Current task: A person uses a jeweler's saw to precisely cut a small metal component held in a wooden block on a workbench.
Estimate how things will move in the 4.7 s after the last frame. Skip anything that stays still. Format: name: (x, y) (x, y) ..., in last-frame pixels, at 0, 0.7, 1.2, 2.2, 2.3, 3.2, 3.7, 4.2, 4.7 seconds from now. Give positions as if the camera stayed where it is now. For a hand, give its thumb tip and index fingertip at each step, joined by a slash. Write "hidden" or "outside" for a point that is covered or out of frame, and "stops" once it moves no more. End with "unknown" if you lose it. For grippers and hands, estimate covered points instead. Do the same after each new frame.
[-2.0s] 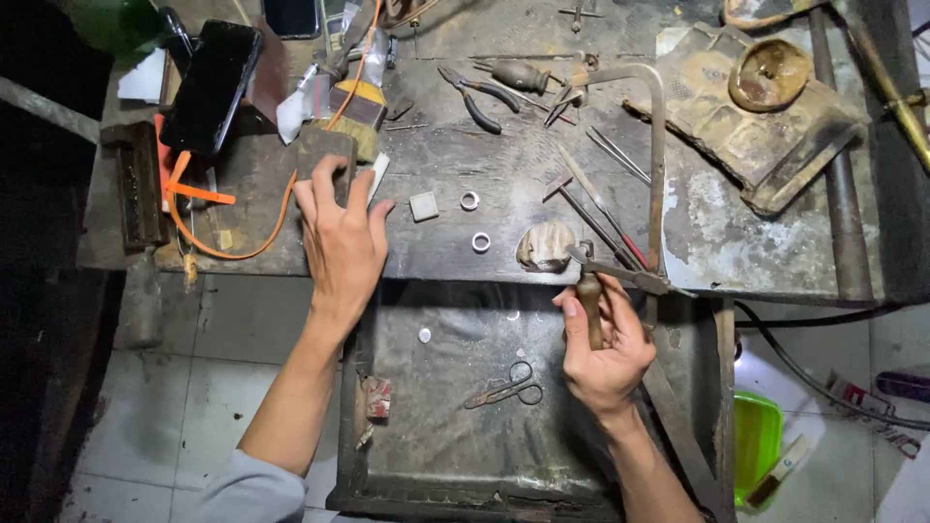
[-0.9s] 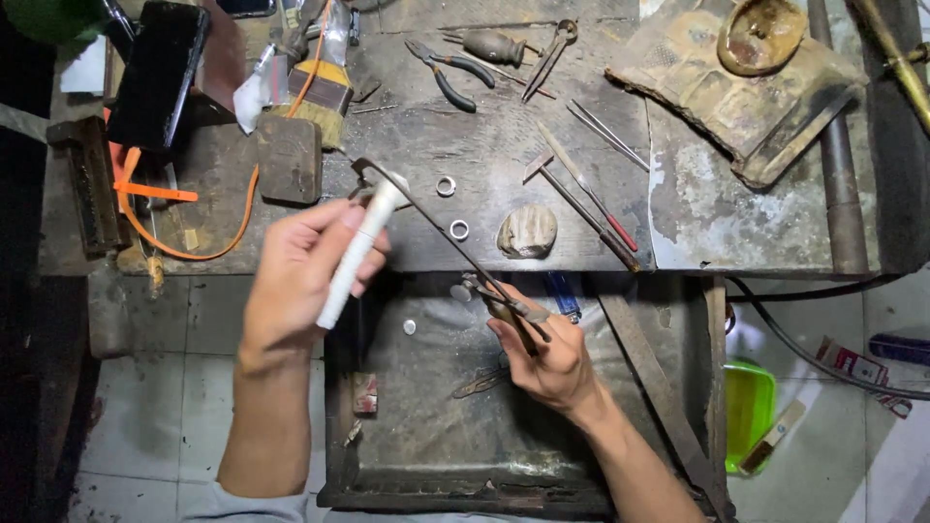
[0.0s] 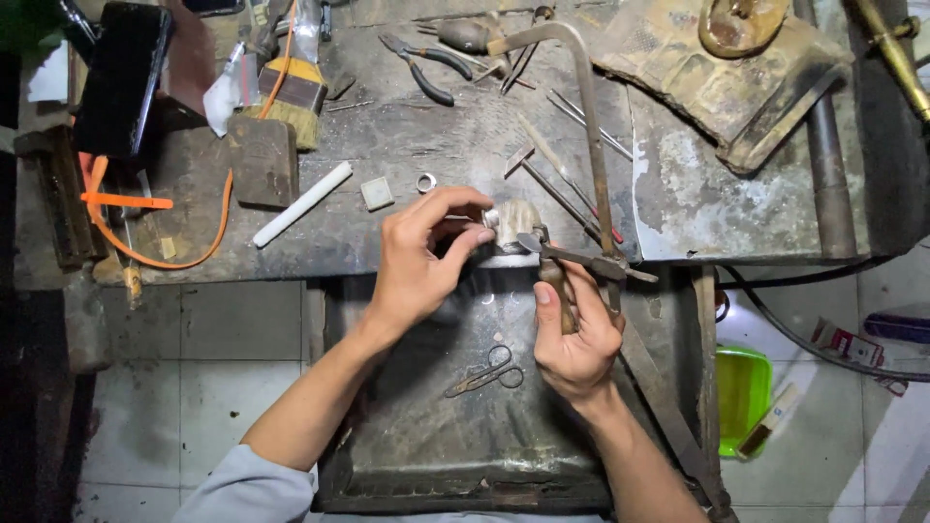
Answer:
jeweler's saw: (603, 203) (572, 211) (550, 241) (549, 261) (546, 240) (548, 275) (549, 277) (542, 240) (550, 279)
left hand: (490, 227)/(489, 204) (511, 235)/(501, 218) (501, 236)/(504, 226) (506, 239)/(503, 232) (504, 238)/(501, 231) (505, 231)/(499, 234) stops
right hand: (546, 274)/(558, 247) (539, 310)/(553, 267) (528, 321)/(533, 295) (523, 342)/(534, 314) (520, 323)/(531, 296) (529, 365)/(540, 331) (535, 368)/(546, 337) (531, 328)/(541, 297) (545, 375)/(554, 340)

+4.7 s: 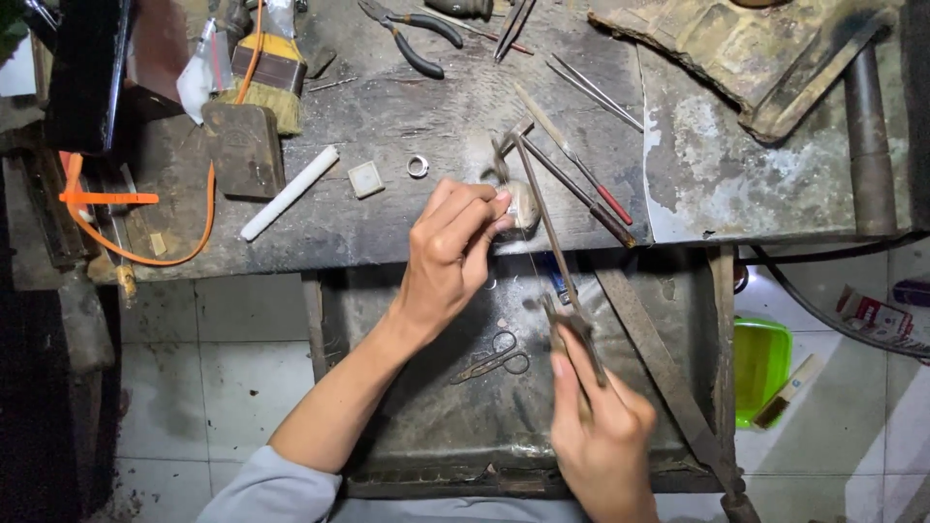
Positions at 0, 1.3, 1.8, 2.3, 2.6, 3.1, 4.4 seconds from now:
jeweler's saw: (561, 264) (553, 241) (565, 268) (565, 234) (555, 231) (565, 254) (556, 246)
left hand: (508, 213)/(502, 219) (508, 209)/(500, 221) (509, 210)/(505, 219) (505, 220)/(508, 204) (503, 216)/(509, 201) (505, 218)/(510, 209) (501, 214)/(502, 220)
right hand: (555, 366)/(565, 329) (542, 333)/(552, 300) (558, 361)/(569, 332) (557, 326)/(565, 296) (551, 323)/(557, 293) (560, 353)/(570, 319) (545, 337)/(553, 301)

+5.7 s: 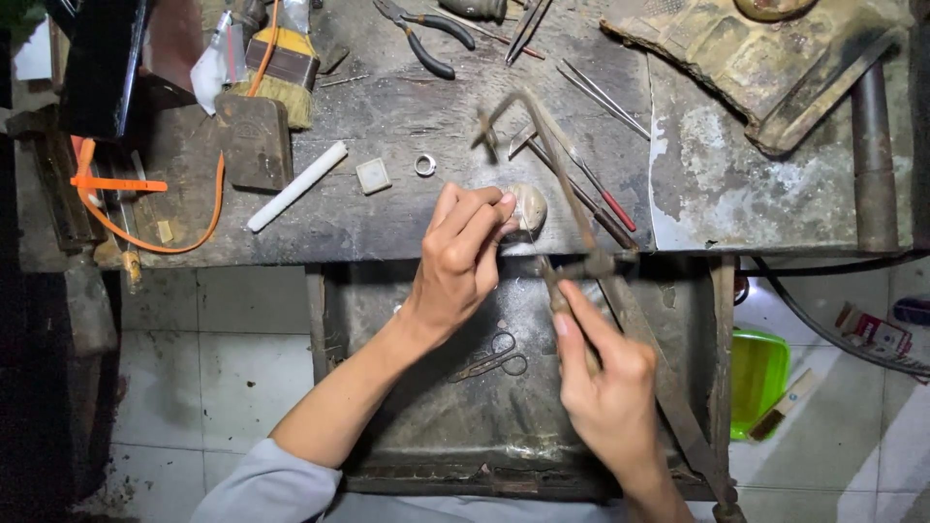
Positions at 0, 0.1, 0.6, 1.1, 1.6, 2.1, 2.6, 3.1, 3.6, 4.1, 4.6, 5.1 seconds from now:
jeweler's saw: (584, 225) (598, 254) (578, 237) (572, 250) (580, 272) (567, 247) (568, 269) (576, 278) (682, 204) (664, 186) (590, 250) (571, 231)
silver ring: (516, 211) (515, 211) (517, 211) (516, 210) (518, 209) (515, 211) (517, 212) (515, 211) (501, 227) (496, 246) (517, 212) (519, 211)
left hand: (508, 214)/(509, 220) (507, 214)/(507, 222) (505, 214)/(508, 220) (504, 212)/(507, 218) (507, 214)/(507, 222) (505, 213)/(508, 221) (505, 214)/(507, 222) (504, 212)/(505, 226) (497, 236)/(491, 210) (489, 255)/(480, 211) (508, 218)/(512, 203) (512, 216)/(515, 205)
right hand: (558, 327)/(566, 286) (578, 354)/(583, 315) (556, 327)/(567, 291) (550, 339)/(560, 304) (562, 356)/(572, 323) (549, 329)/(559, 297) (550, 353)/(561, 322) (554, 358)/(569, 332) (557, 308)/(586, 266) (555, 278)/(611, 214) (545, 331)/(557, 301) (539, 319)/(546, 291)

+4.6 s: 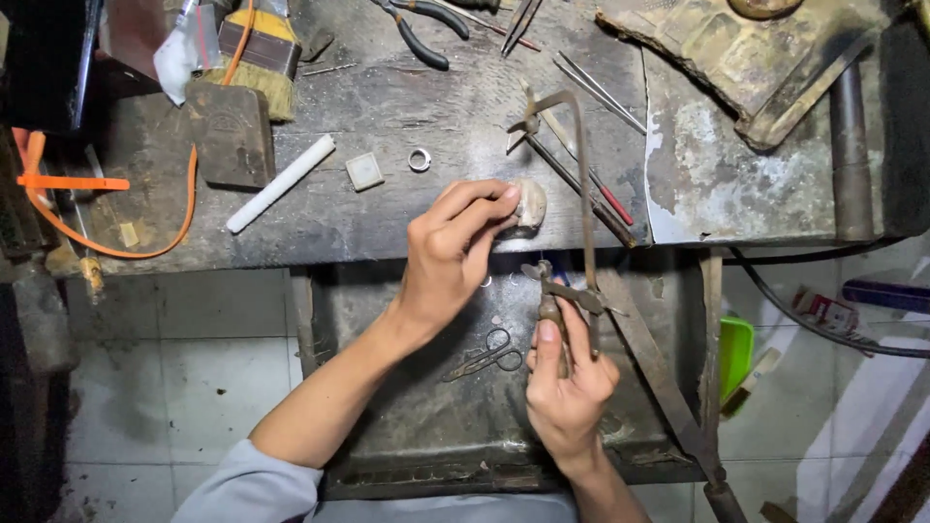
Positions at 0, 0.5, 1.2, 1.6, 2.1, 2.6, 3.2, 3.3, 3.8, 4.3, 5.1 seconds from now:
jeweler's saw: (589, 244) (569, 226) (568, 241) (561, 222) (558, 265) (573, 223) (578, 252) (582, 256) (564, 219) (567, 263) (572, 268)
left hand: (508, 214)/(514, 199) (512, 212)/(517, 201) (512, 208)/(516, 208) (514, 207)/(514, 211) (515, 207)/(511, 214) (514, 209)/(515, 198) (513, 207)/(508, 213) (510, 204)/(506, 217) (512, 205)/(510, 212) (513, 206)/(508, 213) (514, 204)/(504, 220)
right hand: (546, 327)/(556, 297) (541, 315)/(545, 287) (536, 327)/(545, 293) (536, 311)/(549, 280) (539, 350)/(547, 319) (546, 315)/(556, 283) (556, 351)/(565, 313) (558, 352)/(568, 317) (543, 304)/(551, 271) (550, 356)/(560, 322) (555, 360)/(565, 326)

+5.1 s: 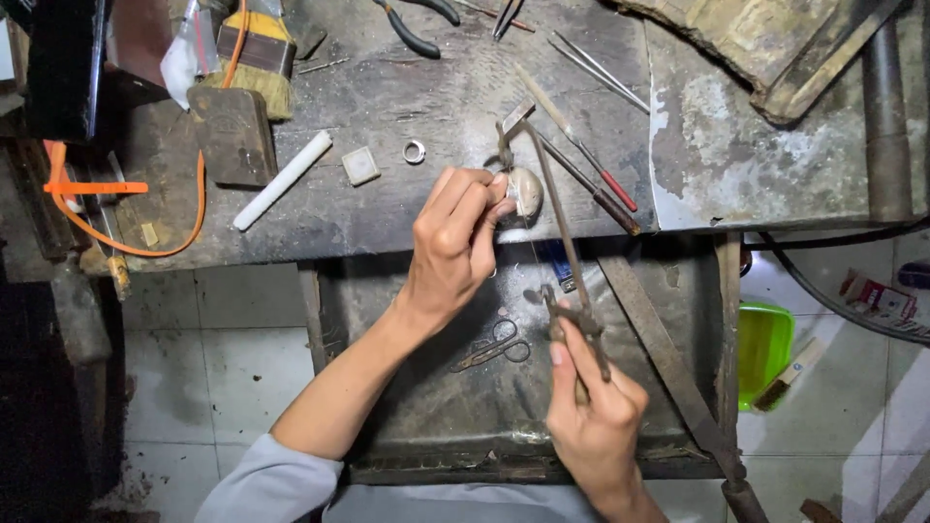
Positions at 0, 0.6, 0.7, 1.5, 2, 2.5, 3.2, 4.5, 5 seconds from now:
jeweler's saw: (571, 259) (562, 243) (572, 263) (568, 249) (559, 241) (589, 269) (674, 176) (701, 194) (695, 200)
silver ring: (510, 192) (510, 192) (508, 191) (509, 191) (508, 189) (506, 189) (517, 252) (539, 255) (541, 256)
left hand: (503, 194)/(494, 211) (498, 191)/(493, 212) (498, 195)/(490, 214) (498, 192)/(491, 214) (498, 193)/(491, 213) (498, 193)/(492, 211) (506, 255)/(506, 219) (527, 261)/(534, 238) (528, 264)/(538, 240)
right hand: (554, 353)/(564, 319) (540, 331)/(547, 295) (555, 355)/(565, 320) (547, 335)/(557, 301) (540, 327)/(548, 293) (555, 358)/(565, 332) (531, 260)/(572, 214) (548, 264)/(586, 235) (546, 265)/(591, 234)

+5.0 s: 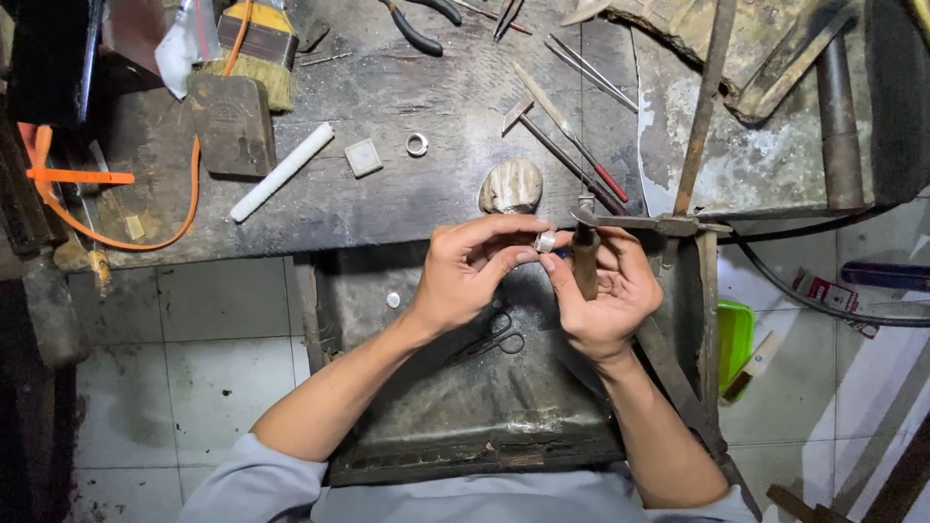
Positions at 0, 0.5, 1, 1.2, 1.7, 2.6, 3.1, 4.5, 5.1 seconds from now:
jeweler's saw: (686, 186) (695, 184) (699, 184) (711, 180) (682, 163) (564, 174) (531, 194) (492, 212) (488, 210)
silver ring: (545, 241) (545, 245) (536, 249) (532, 249) (524, 185) (509, 179) stops
left hand: (535, 248)/(544, 225) (544, 253)/(551, 226) (543, 261)/(537, 235) (541, 261)/(524, 244) (540, 190)/(515, 182) (508, 185)/(502, 178) (512, 188)/(508, 175) (499, 192)/(503, 177) (497, 193)/(502, 176)
right hand: (548, 251)/(591, 221) (551, 249)/(593, 221) (555, 246)/(599, 215) (602, 242)/(655, 192) (595, 244)/(630, 191) (563, 244)/(558, 215) (549, 262)/(549, 225) (542, 269)/(542, 244) (541, 269)/(540, 241)

